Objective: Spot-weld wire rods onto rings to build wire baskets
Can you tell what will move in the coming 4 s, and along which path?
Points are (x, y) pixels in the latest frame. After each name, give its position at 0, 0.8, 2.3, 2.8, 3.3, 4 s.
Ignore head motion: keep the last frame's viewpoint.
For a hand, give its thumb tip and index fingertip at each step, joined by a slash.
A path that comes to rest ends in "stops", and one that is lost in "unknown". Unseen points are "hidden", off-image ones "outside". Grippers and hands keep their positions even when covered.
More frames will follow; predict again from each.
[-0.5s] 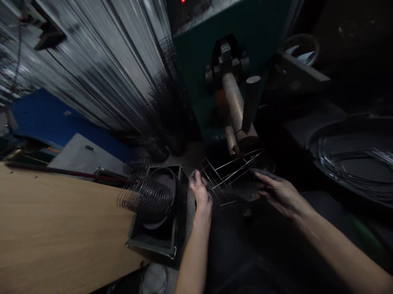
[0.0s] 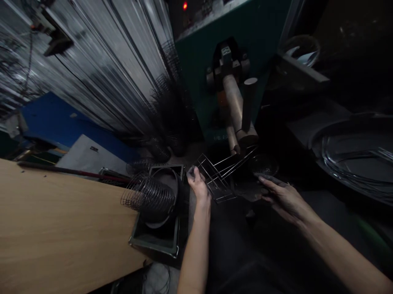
round wire basket: (217, 176) (224, 188) (225, 178) (221, 179) (220, 176) (217, 177)
left hand: (196, 164)/(195, 168) (222, 198)/(213, 192) (205, 176)/(209, 180) (198, 177)/(204, 181) (196, 174)/(203, 177) (195, 169)/(201, 172)
right hand: (255, 178)/(255, 175) (239, 177)/(239, 180) unknown

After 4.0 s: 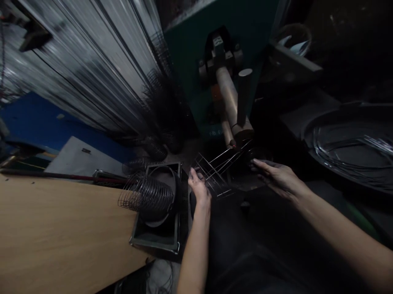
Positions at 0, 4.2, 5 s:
round wire basket: hidden (256, 198) (263, 211)
left hand: (192, 167)/(198, 170) (356, 184)/(359, 178) (254, 221)/(236, 189)
right hand: (252, 161)/(253, 161) (339, 123)/(293, 135) (258, 179)/(256, 180)

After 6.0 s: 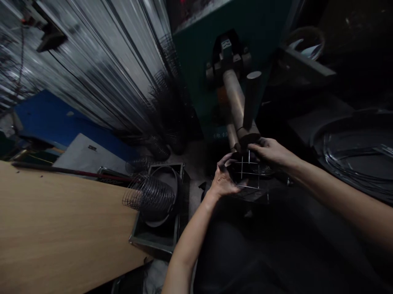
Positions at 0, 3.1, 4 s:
round wire basket: (251, 176) (269, 173) (261, 175)
bent wire rod: (249, 157) (270, 162) (263, 160)
bent wire rod: hidden outside (306, 156)
left hand: (252, 183)/(231, 155) (263, 198)/(264, 188) (294, 197)/(295, 202)
right hand: (246, 145)/(249, 146) outside (291, 179)/(287, 179)

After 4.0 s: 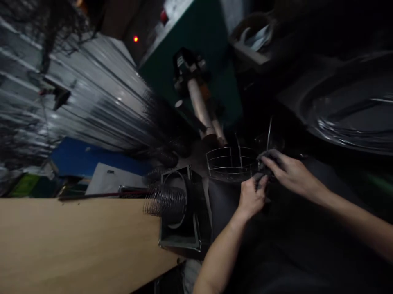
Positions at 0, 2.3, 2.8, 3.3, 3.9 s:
round wire basket: (232, 164) (281, 230) (262, 221) (264, 215) (258, 218)
bent wire rod: (238, 149) (262, 140) hidden hidden hidden
left hand: (268, 176)/(274, 180) (241, 209)/(213, 179) (248, 185)/(255, 179) (260, 182)/(264, 182) (255, 176)/(255, 179)
right hand: (263, 161)/(259, 161) (313, 161)/(305, 154) (238, 154)/(231, 153) (254, 155)/(248, 147) (260, 195)/(257, 194)

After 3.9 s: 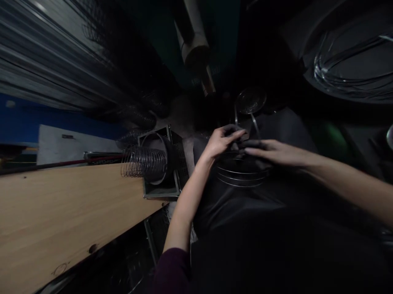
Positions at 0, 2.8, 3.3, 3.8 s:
round wire basket: (241, 170) (209, 107) (204, 110) (201, 110)
left hand: (244, 127)/(242, 132) (211, 113)/(190, 96) (200, 113)/(175, 98) (197, 113)/(174, 98)
right hand: (245, 147)/(241, 148) (207, 61)/(216, 66) unknown

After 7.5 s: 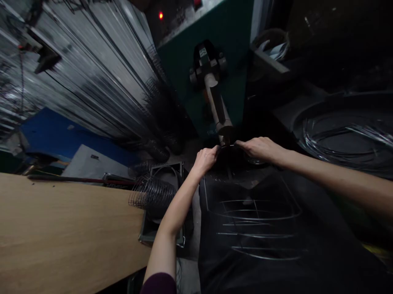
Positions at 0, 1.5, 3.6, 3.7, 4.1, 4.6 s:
round wire basket: (259, 226) (246, 217) (217, 166) (217, 165) (212, 164) (212, 163)
left hand: (219, 151)/(219, 151) (216, 148)/(216, 153) (198, 162)/(202, 167) (197, 162)/(201, 166) (191, 164)/(196, 168) (190, 162)/(195, 170)
right hand: (244, 148)/(234, 144) (239, 145)/(241, 151) unknown

